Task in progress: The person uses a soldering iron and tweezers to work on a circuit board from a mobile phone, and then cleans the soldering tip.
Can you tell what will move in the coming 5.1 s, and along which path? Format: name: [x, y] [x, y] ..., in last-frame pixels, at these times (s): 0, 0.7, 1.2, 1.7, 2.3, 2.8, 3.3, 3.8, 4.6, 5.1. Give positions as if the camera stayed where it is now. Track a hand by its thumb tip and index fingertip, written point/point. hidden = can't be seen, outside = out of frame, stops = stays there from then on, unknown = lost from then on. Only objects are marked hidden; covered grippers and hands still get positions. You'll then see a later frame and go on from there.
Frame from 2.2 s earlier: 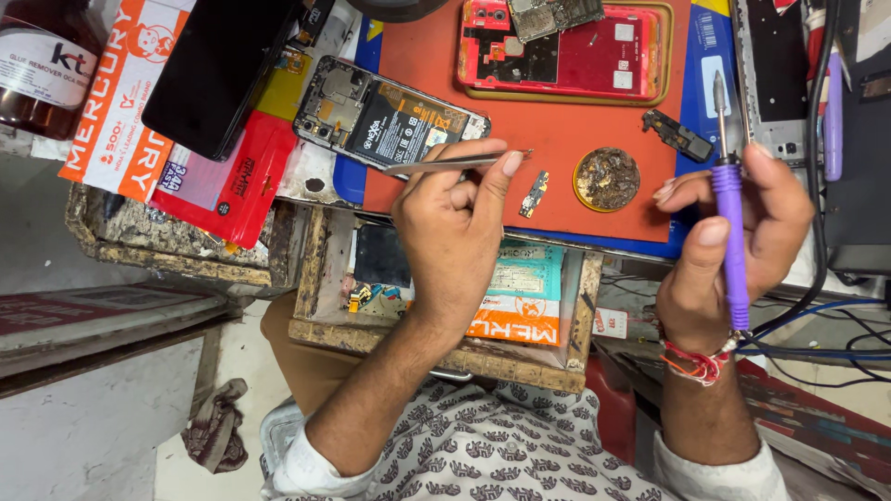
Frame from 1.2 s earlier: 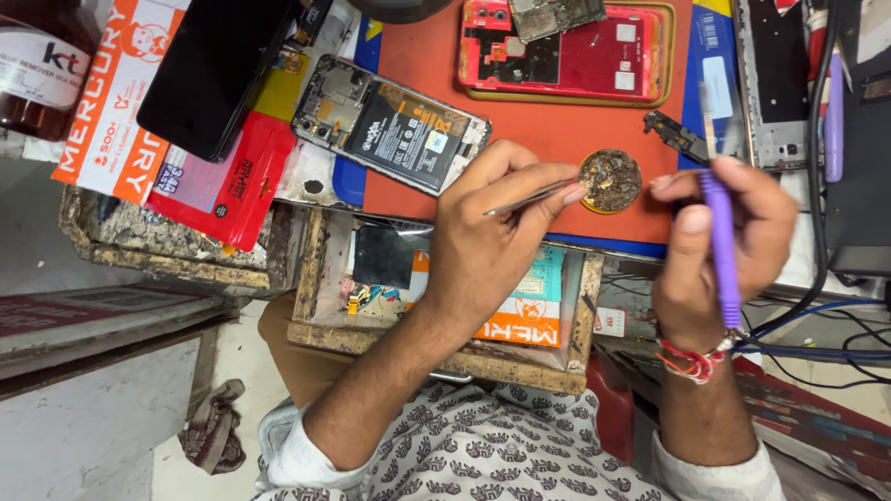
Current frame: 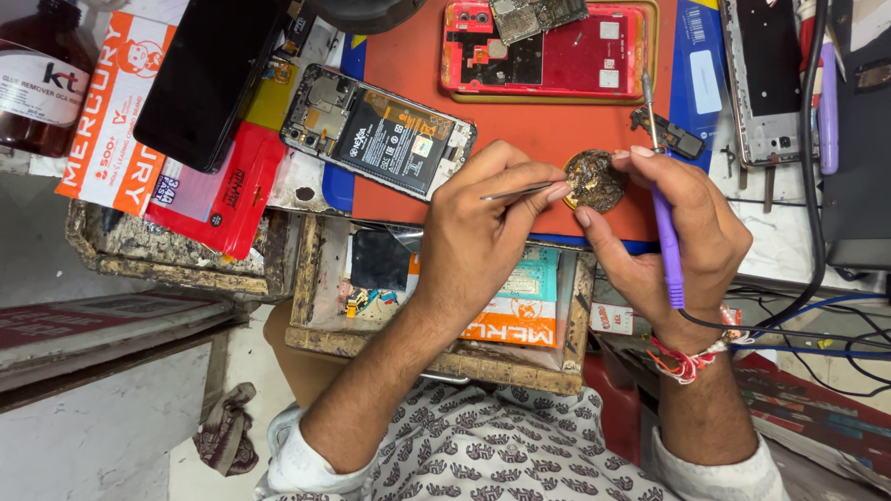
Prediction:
purple soldering iron: [663, 206] [684, 256] [648, 254] [639, 256] [665, 227] [660, 233] [673, 231] stops
metal tweezers: [526, 191] [445, 206] [453, 193] [456, 193] [458, 196] [460, 196] [464, 193] [468, 192] [466, 187] [466, 185]
left hand: [558, 188]/[562, 176] [494, 200]/[495, 191] [494, 197]/[493, 192] [496, 200]/[495, 196] [496, 203]/[498, 201] [497, 204]/[499, 202] [502, 205]/[504, 200] stops
right hand: [581, 205]/[638, 156] [646, 240]/[659, 185] [611, 240]/[612, 215] [603, 241]/[604, 216] [611, 210]/[625, 208] [601, 212]/[619, 211] [619, 217]/[630, 213] [614, 214]/[627, 214] stops

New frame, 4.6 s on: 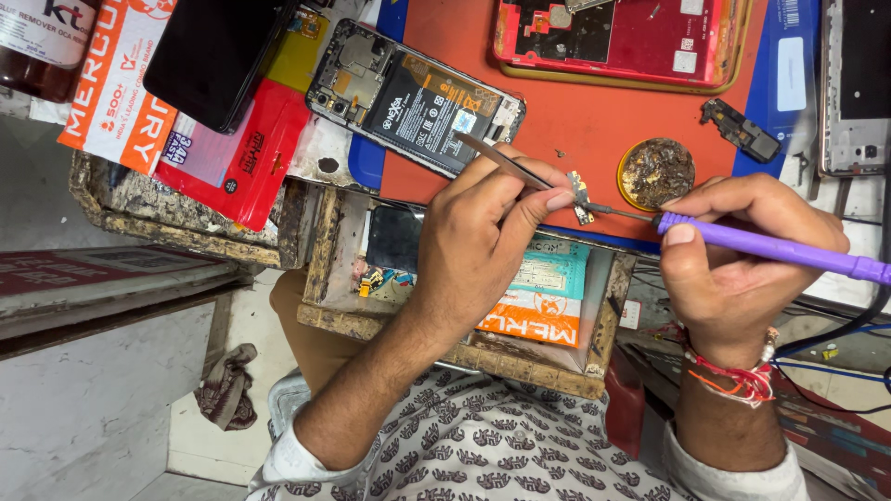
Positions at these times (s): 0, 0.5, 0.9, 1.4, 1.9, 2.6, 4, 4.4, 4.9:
purple soldering iron: [738, 239] [737, 238] [754, 243] [668, 244] [714, 248] [751, 189] [747, 184] [760, 194] [755, 251]
metal tweezers: [515, 167] [515, 165] [511, 162] [505, 174] [486, 225] [566, 248] [594, 259] [522, 255] [480, 234]
small narrow circuit board: [579, 198] [581, 197] [584, 196] [584, 197] [565, 185] stops
left hand: [559, 189]/[557, 185] [560, 189]/[558, 185] [560, 187]/[556, 183] [560, 191]/[556, 182] [548, 217]/[547, 185] [613, 223]/[607, 195] [612, 222]/[632, 180] [564, 226]/[562, 198] [527, 221]/[524, 198]
right hand: [675, 216]/[686, 216] [673, 216]/[685, 216] [717, 220]/[719, 206] [601, 226]/[624, 196] [649, 213]/[677, 182] [636, 199]/[724, 136] [630, 199]/[719, 141] [652, 204]/[736, 149] [743, 244]/[746, 228]

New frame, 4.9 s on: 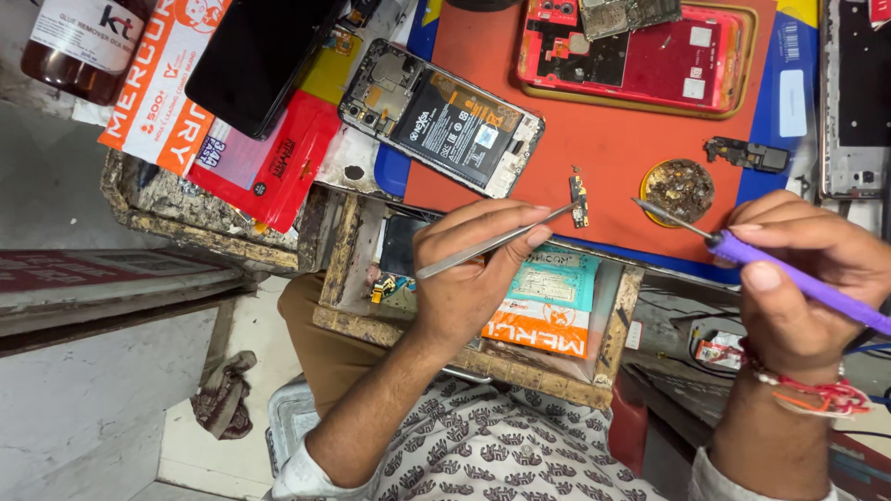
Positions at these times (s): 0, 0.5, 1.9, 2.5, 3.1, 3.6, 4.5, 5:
purple soldering iron: [766, 266] [730, 265] [728, 262] [716, 259] [724, 260] [729, 268] [719, 267] [720, 266]
right hand: [753, 259]/[757, 244] [691, 249]/[701, 229] [687, 244]/[698, 224] [673, 247]/[684, 217] [686, 244]/[695, 224] [692, 251]/[701, 234] [680, 254]/[690, 226] [681, 255]/[689, 230]

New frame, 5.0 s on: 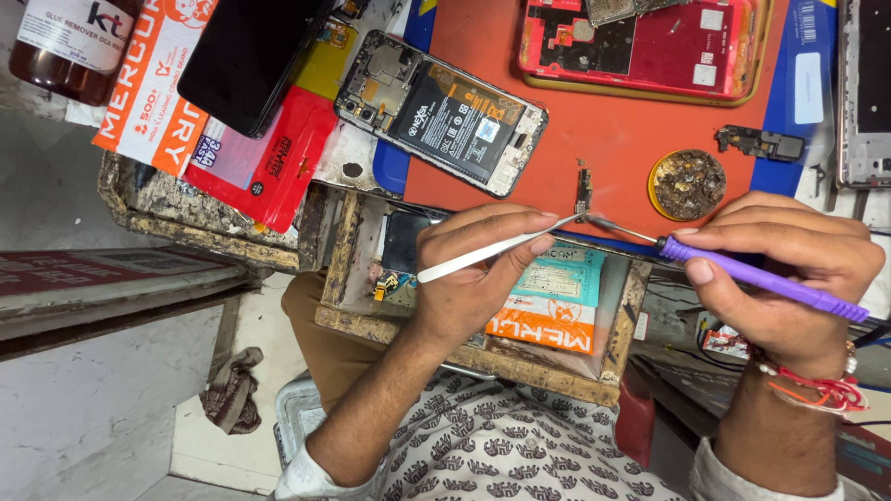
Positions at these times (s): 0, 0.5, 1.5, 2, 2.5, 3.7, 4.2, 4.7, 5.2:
purple soldering iron: [724, 264] [724, 268] [725, 262] [720, 260] [721, 259] [732, 257] [803, 243] [791, 214] [887, 305]
metal tweezers: [497, 249] [499, 248] [502, 234] [496, 238] [497, 236] [496, 229] [494, 230] [566, 259] [534, 246]
round yellow flux tin: [686, 185] [686, 185] [686, 185] [686, 185] [686, 185] [686, 185] [686, 185] [692, 202] [710, 264]
left hand: [548, 240]/[550, 215] [549, 240]/[549, 215] [546, 229]/[548, 204] [543, 231]/[545, 206] [545, 232]/[547, 205] [547, 228]/[543, 200] [545, 231]/[541, 205] [624, 258]/[619, 230] [588, 251]/[593, 232]
right hand: [684, 254]/[692, 228] [684, 254]/[691, 228] [688, 252]/[694, 222] [682, 250]/[689, 220] [685, 249]/[691, 220] [697, 247]/[702, 217] [785, 245]/[785, 205] [672, 234]/[758, 188] [681, 305]/[842, 271]

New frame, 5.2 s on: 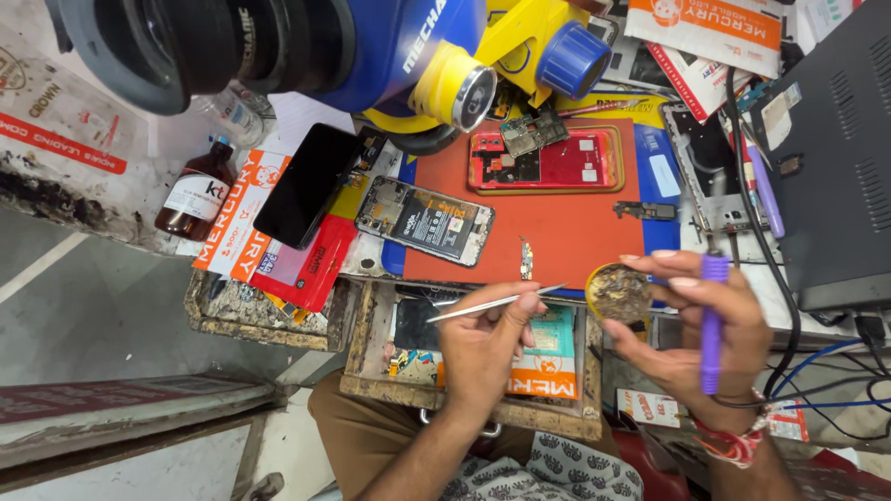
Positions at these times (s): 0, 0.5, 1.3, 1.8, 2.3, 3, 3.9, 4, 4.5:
purple soldering iron: [713, 292] [694, 290] [699, 286] [715, 402] [697, 304] [697, 278] [753, 252] [762, 260] [738, 223]
metal tweezers: [494, 303] [516, 349] [505, 357] [584, 441] [536, 376] [505, 306] [545, 280] [576, 247] [574, 255]
round yellow flux tin: [618, 294] [609, 310] [611, 310] [642, 414] [636, 314] [609, 293] [632, 287] stops
left hand: [532, 300]/[536, 287] [556, 336]/[559, 317] [543, 348]/[557, 335] [578, 465]/[598, 448] [560, 364]/[571, 341] [536, 304]/[551, 287] [575, 278]/[568, 290] [604, 262]/[584, 279] [606, 219]/[597, 199]
right hand: [602, 325]/[671, 273] [609, 344]/[670, 276] [615, 348]/[673, 281] [654, 438]/[694, 387] [628, 335]/[671, 285] [612, 326]/[671, 264] [684, 281]/[723, 232] [697, 276]/[730, 231] [690, 236]/[717, 207]

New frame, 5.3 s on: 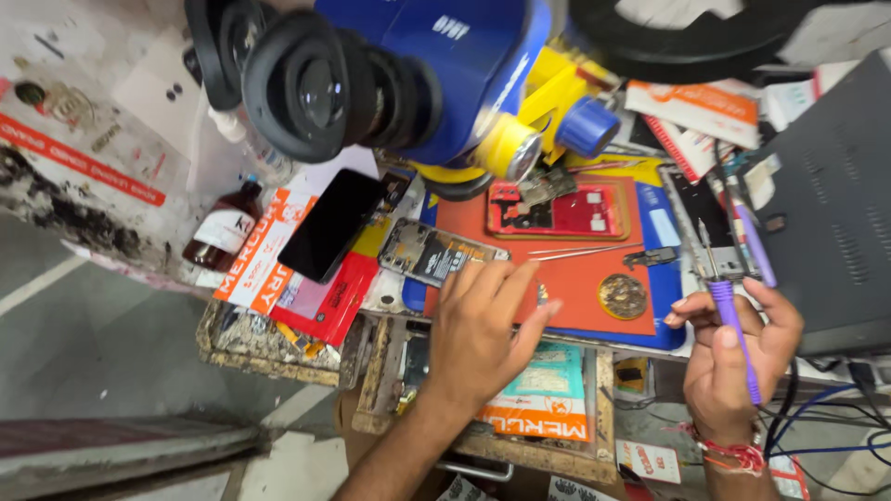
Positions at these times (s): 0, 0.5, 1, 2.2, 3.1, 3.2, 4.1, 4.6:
purple soldering iron: [727, 309] [675, 354] [681, 374] [658, 372] [646, 379] [645, 380] [635, 383] [634, 383]
small narrow circuit board: [542, 294] [542, 294] [542, 294] [542, 294] [537, 323] [535, 323] [546, 309] [549, 309]
left hand: [556, 308]/[530, 269] [551, 357]/[524, 294] [543, 354]/[525, 306] [538, 354]/[515, 296] [541, 360]/[522, 316] stops
right hand: [724, 330]/[732, 293] [652, 343]/[657, 329] [653, 361]/[657, 353] [633, 357]/[634, 343] [617, 362]/[614, 353] [616, 364]/[613, 355] [602, 366]/[604, 354] [601, 365]/[603, 353]

